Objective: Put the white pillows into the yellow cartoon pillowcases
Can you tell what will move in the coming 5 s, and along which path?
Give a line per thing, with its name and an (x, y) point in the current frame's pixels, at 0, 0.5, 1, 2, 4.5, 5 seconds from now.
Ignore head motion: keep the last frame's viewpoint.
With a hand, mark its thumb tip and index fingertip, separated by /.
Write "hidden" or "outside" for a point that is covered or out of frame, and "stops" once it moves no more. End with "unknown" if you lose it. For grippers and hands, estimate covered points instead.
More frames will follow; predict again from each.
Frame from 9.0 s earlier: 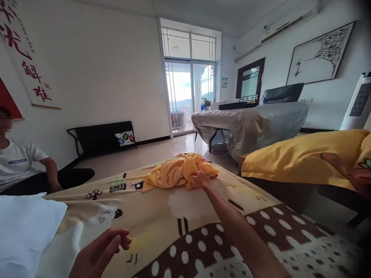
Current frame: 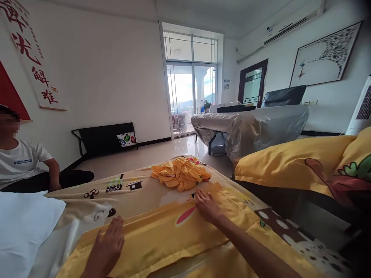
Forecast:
yellow cartoon pillowcase: (165, 242) (169, 242) (166, 242) (167, 252) outside outside
left hand: (120, 238)/(126, 224) (108, 248)/(112, 238) (90, 249)/(101, 237) unknown
right hand: (197, 205)/(192, 195) (208, 201)/(206, 192) (220, 194)/(219, 186) (225, 202)/(222, 193) outside outside/(256, 255)

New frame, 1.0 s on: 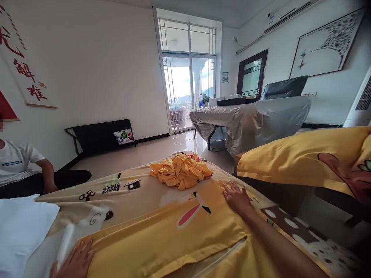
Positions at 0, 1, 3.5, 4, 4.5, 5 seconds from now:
yellow cartoon pillowcase: (168, 247) (169, 257) outside outside outside (177, 273)
right hand: (224, 192)/(222, 183) (230, 201)/(226, 191) outside outside/(266, 260) outside/(270, 251) (179, 225)/(178, 213)

